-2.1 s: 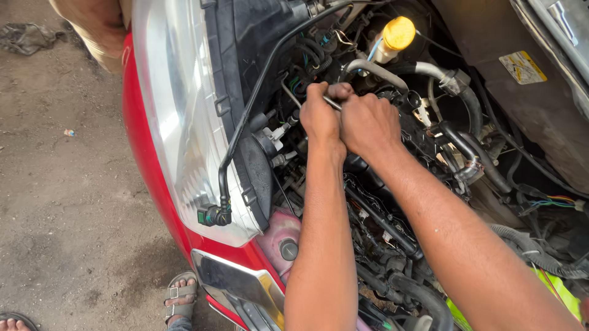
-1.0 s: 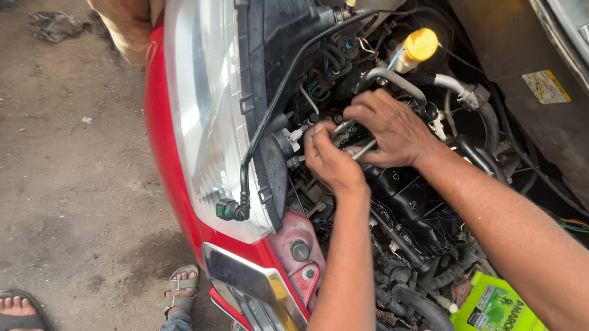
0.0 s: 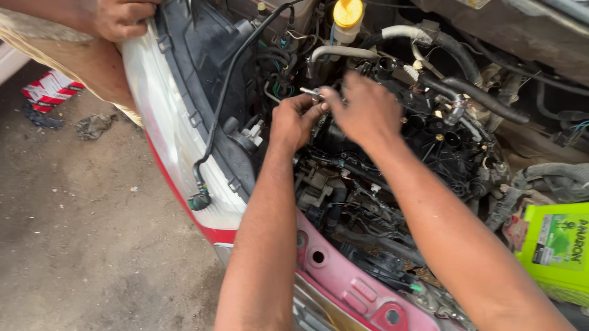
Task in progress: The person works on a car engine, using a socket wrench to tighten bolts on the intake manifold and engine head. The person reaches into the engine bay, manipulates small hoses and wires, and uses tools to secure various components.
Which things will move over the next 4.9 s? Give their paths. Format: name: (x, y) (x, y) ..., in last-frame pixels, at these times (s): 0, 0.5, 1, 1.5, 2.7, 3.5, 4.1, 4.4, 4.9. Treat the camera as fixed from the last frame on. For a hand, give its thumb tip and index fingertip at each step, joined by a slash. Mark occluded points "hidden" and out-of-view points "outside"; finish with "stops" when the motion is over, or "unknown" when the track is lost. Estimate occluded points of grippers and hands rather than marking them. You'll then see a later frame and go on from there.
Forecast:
metal T-handle socket wrench: (315, 96) (326, 93) (313, 94) (315, 94) (318, 102) (299, 106) (310, 94) (321, 100) (322, 102)
left hand: (327, 105)/(319, 98) (329, 112)/(322, 106) (317, 112)/(314, 105) (321, 122)/(315, 111) (316, 131)/(310, 121) (323, 134)/(311, 123) (317, 136)/(309, 127) (315, 135)/(310, 124) (314, 138)/(303, 127)
right hand: (322, 87)/(348, 99) (338, 61)/(352, 83) (316, 117)/(326, 117) (309, 120)/(320, 115) (329, 102)/(347, 103) (278, 99)/(288, 101) (300, 92)/(307, 88) (346, 106)/(333, 112) (312, 87)/(335, 89)

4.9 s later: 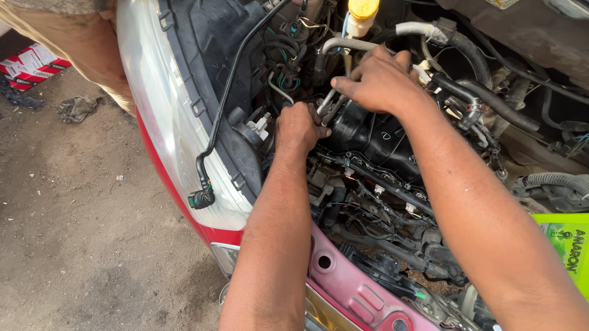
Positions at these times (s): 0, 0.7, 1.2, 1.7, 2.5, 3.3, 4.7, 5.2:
metal T-handle socket wrench: (339, 99) (433, 121) (471, 224) (475, 219) (477, 219) (464, 227) (461, 218) (456, 225)
left hand: (326, 137)/(316, 125) (305, 131)/(309, 126) (314, 133)/(299, 124) (314, 129)/(300, 126) (320, 129)/(301, 120) (314, 127)/(296, 119) (347, 106)/(323, 99) outside
right hand: (331, 83)/(353, 87) (460, 140)/(429, 135) (473, 236)/(459, 222) (486, 235)/(468, 220) (482, 237)/(466, 222) (472, 243)/(454, 228) (464, 235)/(450, 221) (457, 240)/(443, 226)

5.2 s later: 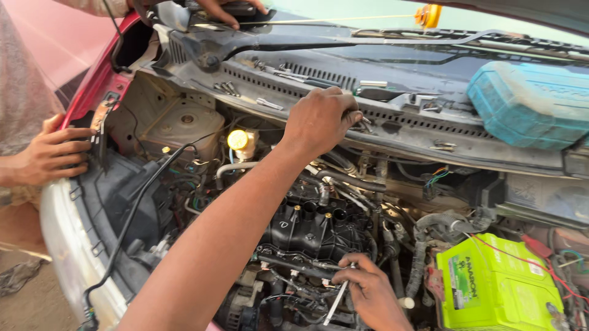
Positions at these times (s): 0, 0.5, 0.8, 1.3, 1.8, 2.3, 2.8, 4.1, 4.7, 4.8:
metal T-handle socket wrench: (345, 274) (343, 275) (344, 274) (343, 273) (343, 274) (332, 231) (228, 161) (221, 159) (230, 165) (229, 166)
left hand: (360, 114)/(351, 109) (359, 123)/(364, 109) (368, 127)/(368, 117) (370, 138)/(377, 126) (366, 141)/(373, 120) (222, 167)/(223, 156) (149, 189)/(178, 174) (230, 158)/(214, 164) (240, 167)/(212, 181) (243, 166)/(220, 181)
right hand: (353, 287)/(335, 279) (354, 288)/(334, 280) (353, 289)/(333, 283) (353, 290)/(333, 282) (352, 290)/(332, 281) (339, 235)/(338, 224) (229, 163)/(231, 156) (236, 167)/(241, 166) (242, 170)/(248, 170) (241, 170)/(246, 170)

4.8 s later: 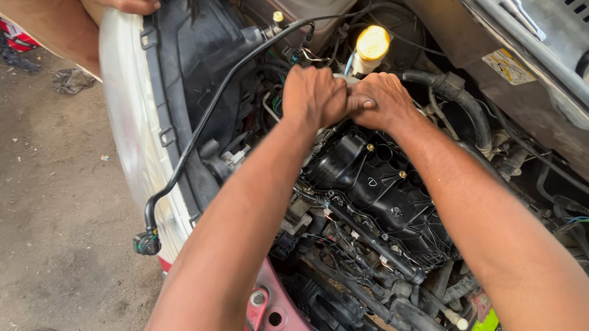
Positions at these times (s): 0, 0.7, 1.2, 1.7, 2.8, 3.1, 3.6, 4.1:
metal T-handle socket wrench: (348, 90) (353, 102) (354, 99) (328, 121) (329, 116) (355, 102) (357, 106) (358, 113)
left hand: (371, 105)/(327, 105) (366, 107)/(344, 96) (353, 113)/(354, 105) (354, 121)/(353, 108) (352, 123)/(347, 114) (346, 121)/(342, 113) (345, 123)/(341, 114) (347, 127)/(340, 118)
right hand: (356, 102)/(361, 104) (360, 105)/(365, 98) (370, 100)/(356, 79) (333, 124)/(326, 119) (326, 106)/(331, 108) (371, 99)/(380, 98) (368, 141)/(371, 135) (364, 149)/(364, 136)

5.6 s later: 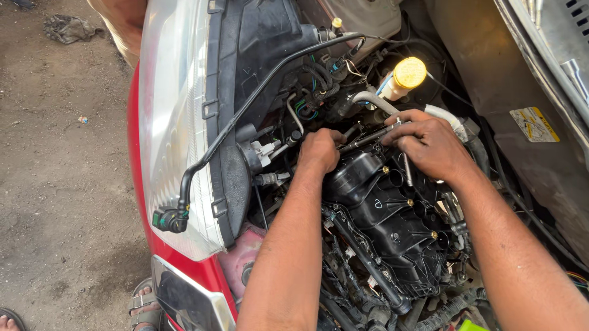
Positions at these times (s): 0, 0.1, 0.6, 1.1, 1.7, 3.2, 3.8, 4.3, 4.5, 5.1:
metal T-handle socket wrench: (385, 132) (380, 133) (378, 140) (423, 248) outside outside outside outside outside outside
left hand: (330, 155)/(343, 138) (328, 159)/(344, 141) (330, 160)/(342, 147) (337, 157)/(347, 150) (348, 146)/(333, 136) (334, 136)/(327, 124) (320, 128)/(322, 118) (336, 131)/(339, 130) (327, 130)/(340, 132) (341, 143)/(359, 138)
right hand: (400, 143)/(385, 137) (392, 138)/(386, 125) (409, 144)/(390, 140) (459, 256)/(456, 262) outside outside outside outside outside outside

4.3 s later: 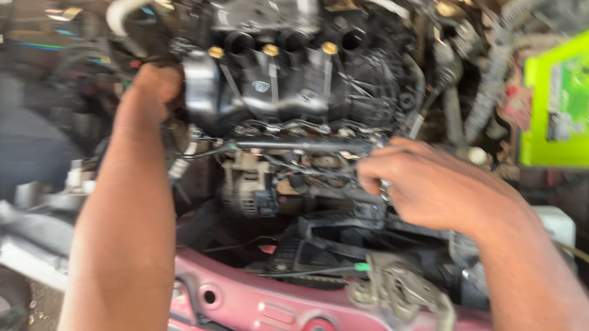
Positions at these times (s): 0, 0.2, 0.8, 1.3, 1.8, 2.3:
metal T-handle socket wrench: (385, 188) (392, 187) (394, 186) (391, 186) (403, 182) (399, 183)
left hand: (187, 71)/(195, 65) (181, 79)/(196, 66) (190, 75)/(199, 51) (198, 58)/(198, 57) (178, 75)/(194, 56) (176, 82)/(188, 69)
right hand: (407, 190)/(384, 190) (405, 191)/(392, 192) (409, 192)/(392, 190) (404, 192)/(388, 192) (411, 191)/(400, 188) (411, 190)/(398, 187)

